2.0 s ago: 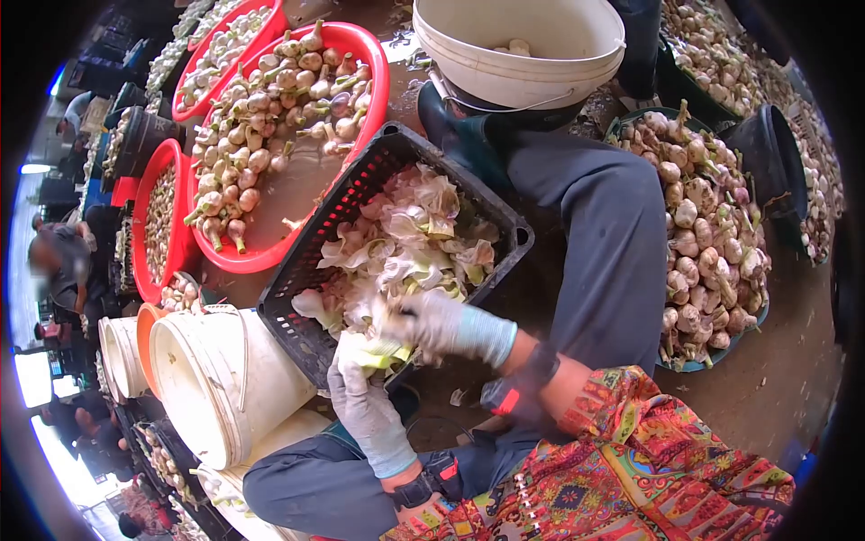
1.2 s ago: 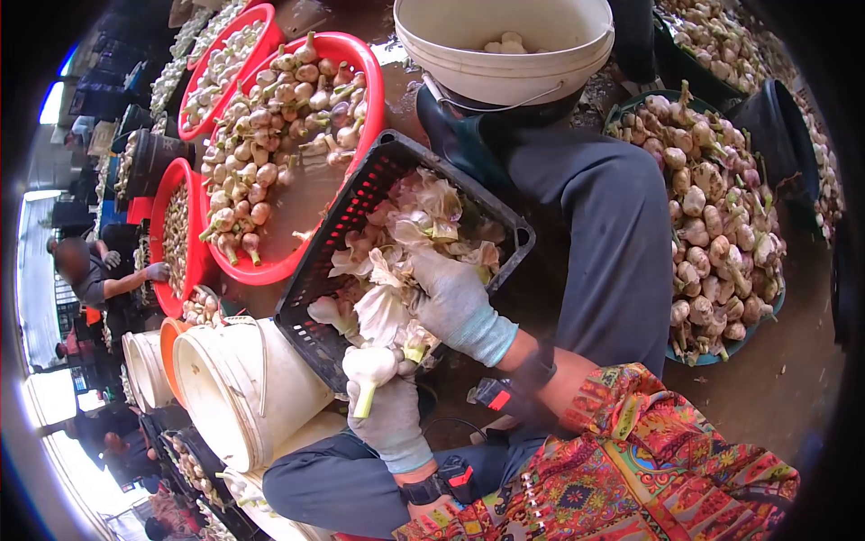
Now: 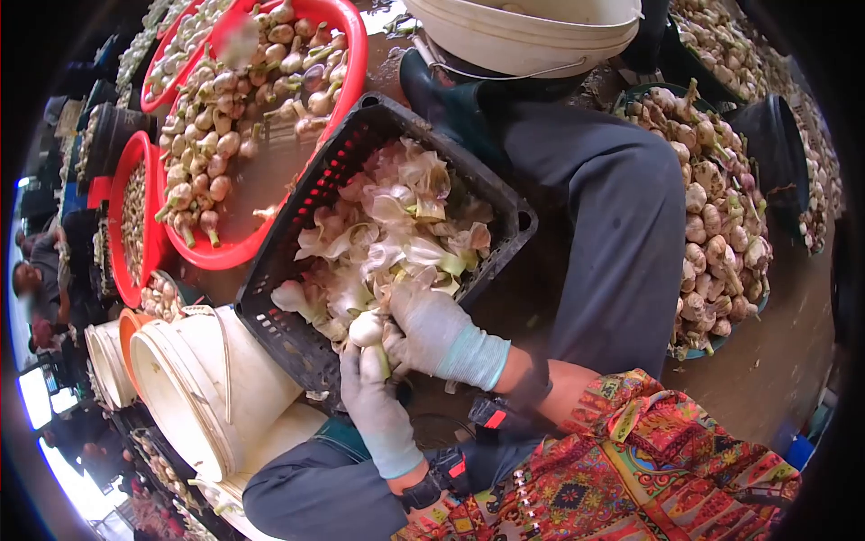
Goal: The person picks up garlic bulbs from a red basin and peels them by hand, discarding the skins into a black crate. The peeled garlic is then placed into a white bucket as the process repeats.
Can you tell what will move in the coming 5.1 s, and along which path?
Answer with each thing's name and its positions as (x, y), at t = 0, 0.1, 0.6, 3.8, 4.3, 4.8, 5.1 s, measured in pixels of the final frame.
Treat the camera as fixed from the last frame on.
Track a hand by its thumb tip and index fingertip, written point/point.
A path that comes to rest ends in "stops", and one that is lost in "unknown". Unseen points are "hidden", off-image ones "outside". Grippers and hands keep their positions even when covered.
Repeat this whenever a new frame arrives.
garlic bulb: (366, 331) (363, 338) (289, 397) hidden hidden hidden hidden
garlic bulb: hidden hidden hidden hidden (380, 352) (375, 334) (353, 368)
left hand: (371, 353)/(362, 333) (370, 357)/(359, 340) (300, 427)/(294, 388) unknown
right hand: (385, 329)/(396, 309) (380, 330)/(389, 311) (410, 289)/(404, 270) unknown

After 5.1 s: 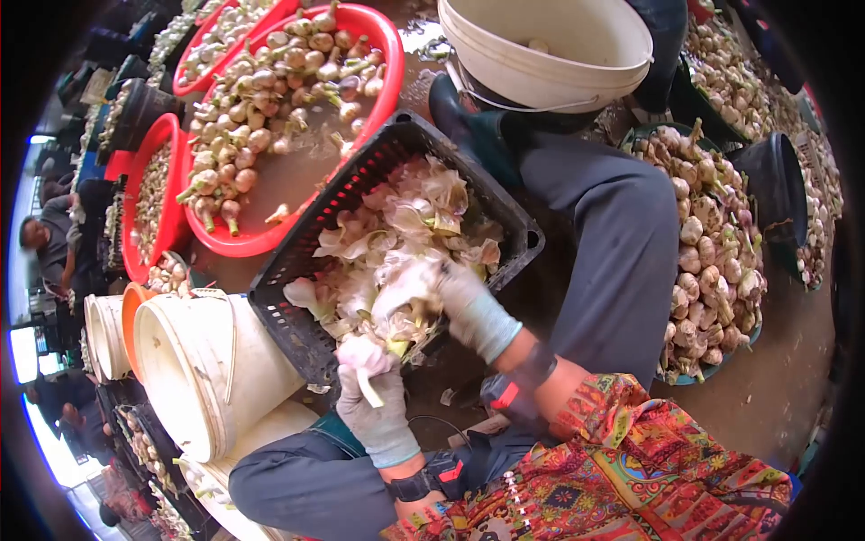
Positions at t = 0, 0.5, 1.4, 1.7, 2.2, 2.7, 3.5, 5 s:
garlic bulb: (364, 357) (367, 339) (371, 345) (372, 353) (146, 389) hidden hidden hidden
garlic bulb: (280, 212) (280, 212) (280, 212) (280, 212) (280, 212) (298, 242) (353, 322) hidden
left hand: (335, 385)/(341, 344) (360, 359)/(354, 329) (375, 360)/(366, 338) (377, 373)/(382, 352) (151, 415)/(151, 369) (287, 221)/(285, 207) (328, 325)/(345, 307) unknown
right hand: (420, 270)/(412, 273) (393, 339)/(396, 329) (403, 308)/(400, 287) (394, 288)/(399, 291) (393, 315)/(400, 305) (404, 286)/(407, 281) (407, 335)/(392, 290) unknown

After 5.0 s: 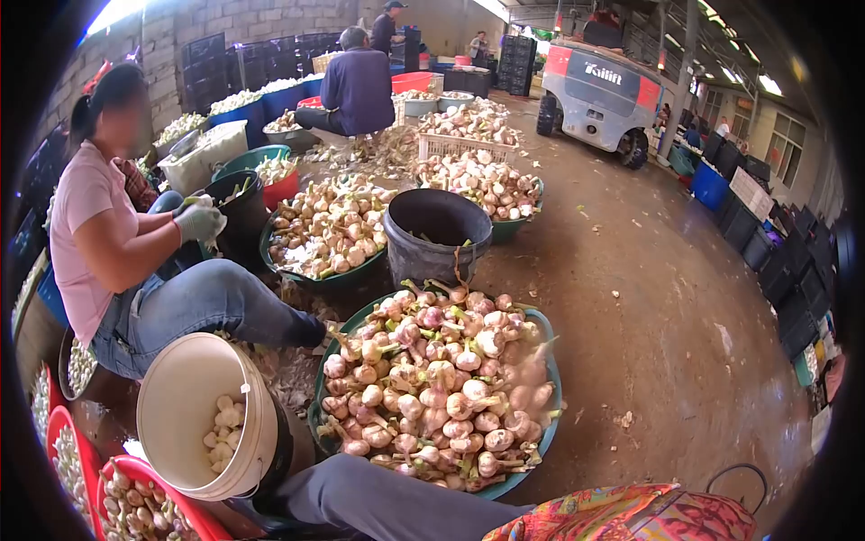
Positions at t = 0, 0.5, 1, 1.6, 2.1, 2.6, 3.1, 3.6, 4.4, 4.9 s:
garlic bulb: hidden hidden hidden outside outside outside outside outside (173, 434) hidden

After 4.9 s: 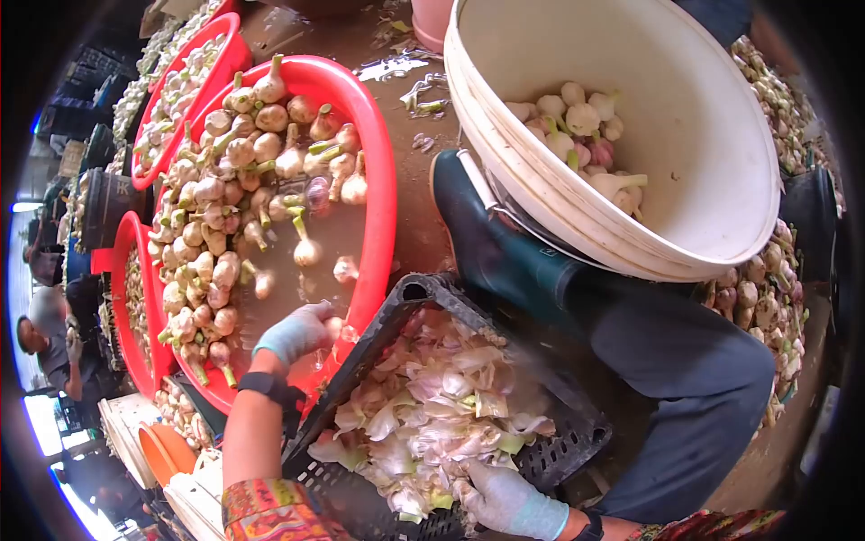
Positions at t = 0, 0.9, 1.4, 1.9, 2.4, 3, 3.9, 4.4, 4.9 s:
garlic bulb: (333, 329) hidden hidden hidden outside (445, 538) outside outside outside

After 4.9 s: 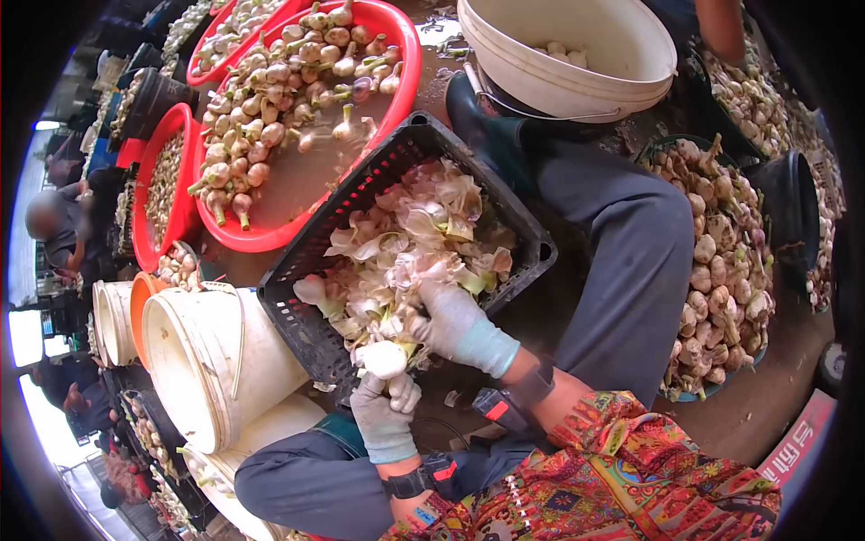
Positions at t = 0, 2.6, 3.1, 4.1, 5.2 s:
garlic bulb: (343, 130) hidden (383, 366) (394, 355) (393, 328)

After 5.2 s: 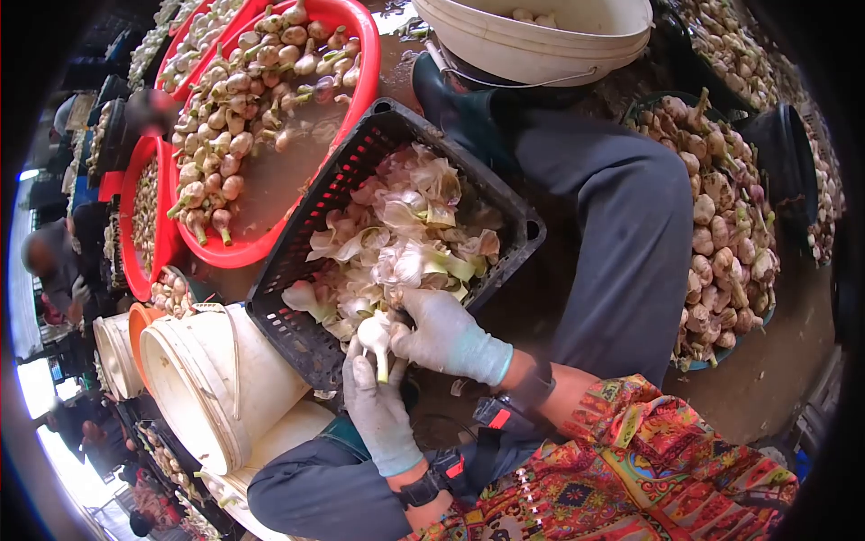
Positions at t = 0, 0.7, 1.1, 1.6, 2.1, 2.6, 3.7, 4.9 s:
garlic bulb: (377, 333) (307, 371) hidden hidden hidden hidden hidden hidden
garlic bulb: hidden hidden hidden hidden (327, 280) (362, 364) (378, 319) (348, 368)
left hand: (368, 356)/(366, 333) (309, 396)/(310, 369) (164, 266)/(175, 244) (291, 148)/(288, 133) (299, 274)/(318, 265) (344, 357)/(357, 348) (363, 350)/(374, 339) (337, 386)/(334, 357)
right hand: (387, 334)/(400, 321) (406, 297)/(412, 274) (409, 297)/(417, 287) (395, 259)/(395, 261) (381, 305)/(375, 282) (381, 377)/(373, 361) (418, 307)/(404, 292) (373, 365)/(385, 345)

